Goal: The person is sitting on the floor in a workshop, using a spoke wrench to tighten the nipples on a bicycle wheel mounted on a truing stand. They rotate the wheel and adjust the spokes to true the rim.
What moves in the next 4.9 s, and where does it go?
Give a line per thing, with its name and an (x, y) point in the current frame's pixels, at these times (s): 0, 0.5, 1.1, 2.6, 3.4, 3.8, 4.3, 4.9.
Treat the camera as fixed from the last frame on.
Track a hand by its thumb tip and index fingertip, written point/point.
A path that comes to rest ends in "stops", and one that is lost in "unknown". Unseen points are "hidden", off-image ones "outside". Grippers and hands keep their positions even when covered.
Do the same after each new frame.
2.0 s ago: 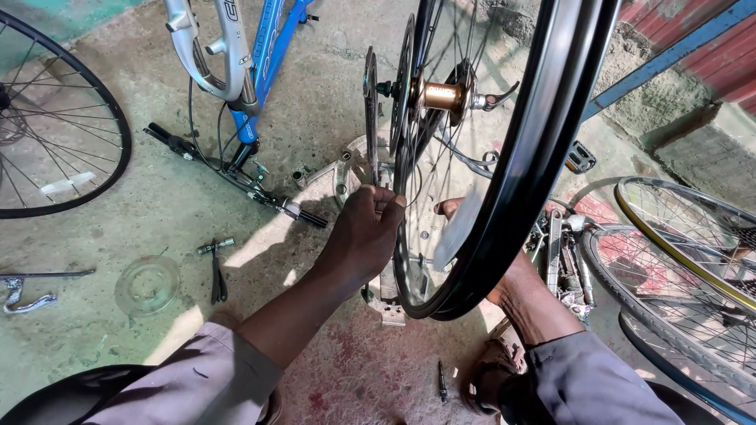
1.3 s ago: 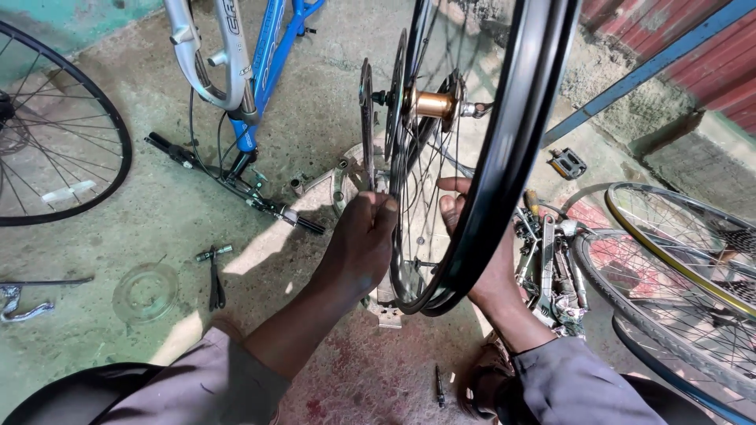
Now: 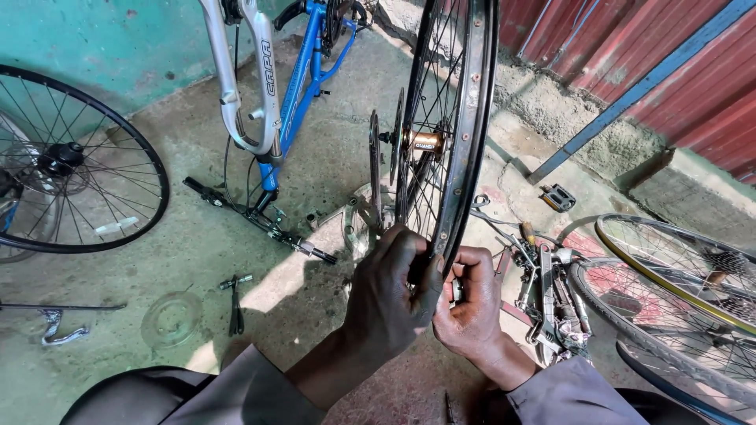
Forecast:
black bicycle wheel with gold hub: (439, 144) (443, 141) (439, 146) (443, 142) (453, 156) stops
left hand: (434, 263)/(424, 258) (424, 276)/(426, 256) (434, 253)/(410, 283) (346, 269)/(339, 259) (377, 225)/(380, 222) (387, 224)/(388, 232) (396, 222)/(393, 237) (396, 221)/(395, 233)
right hand: (442, 279)/(448, 260) (437, 282)/(443, 261) (445, 259)/(423, 289) (505, 205)/(490, 218) (454, 222)/(449, 225) (444, 233)/(437, 237) (441, 233)/(429, 243) (439, 235)/(431, 244)

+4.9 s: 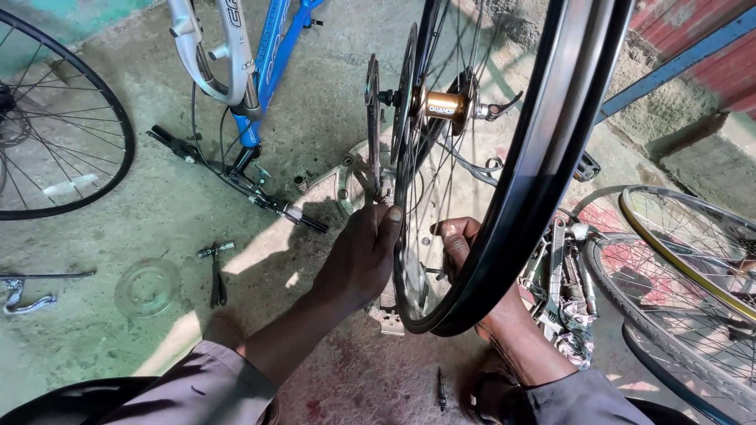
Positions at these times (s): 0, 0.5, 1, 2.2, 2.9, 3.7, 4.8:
left hand: (395, 209)/(394, 218) (395, 212)/(394, 219) (417, 222)/(406, 215) (404, 229)/(397, 235) (375, 174)/(400, 223) (393, 202)/(393, 206) (411, 226)/(412, 231)
right hand: (449, 227)/(437, 236) (446, 226)/(436, 236) (445, 227)/(437, 237) (427, 243)/(438, 253) (448, 214)/(443, 228) (443, 217)/(439, 231) (439, 219)/(445, 238)

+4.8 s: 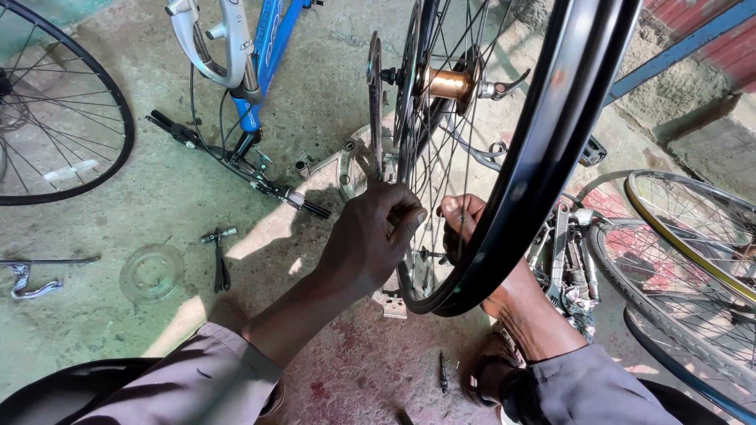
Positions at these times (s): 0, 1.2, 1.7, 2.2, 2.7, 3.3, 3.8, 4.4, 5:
left hand: (416, 211)/(417, 216) (395, 196)/(407, 207) (396, 187)/(420, 215) (400, 190)/(396, 194) (411, 207)/(402, 203) (407, 221)/(409, 231) (406, 231)/(402, 243) (405, 236)/(398, 251) (412, 234)/(400, 255)
right hand: (444, 205)/(450, 224) (449, 212)/(451, 220) (462, 212)/(463, 217) (449, 213)/(449, 221) (447, 210)/(449, 210) (424, 237)/(425, 230) (420, 242)/(421, 230) (409, 248)/(417, 231) (400, 258)/(412, 267)

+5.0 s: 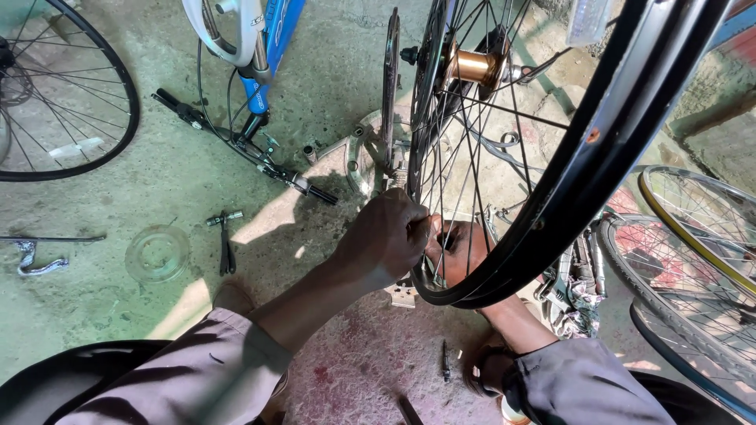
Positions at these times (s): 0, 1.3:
left hand: (426, 222)/(413, 244) (435, 216)/(409, 177)
right hand: (412, 247)/(425, 256) (424, 230)/(433, 259)

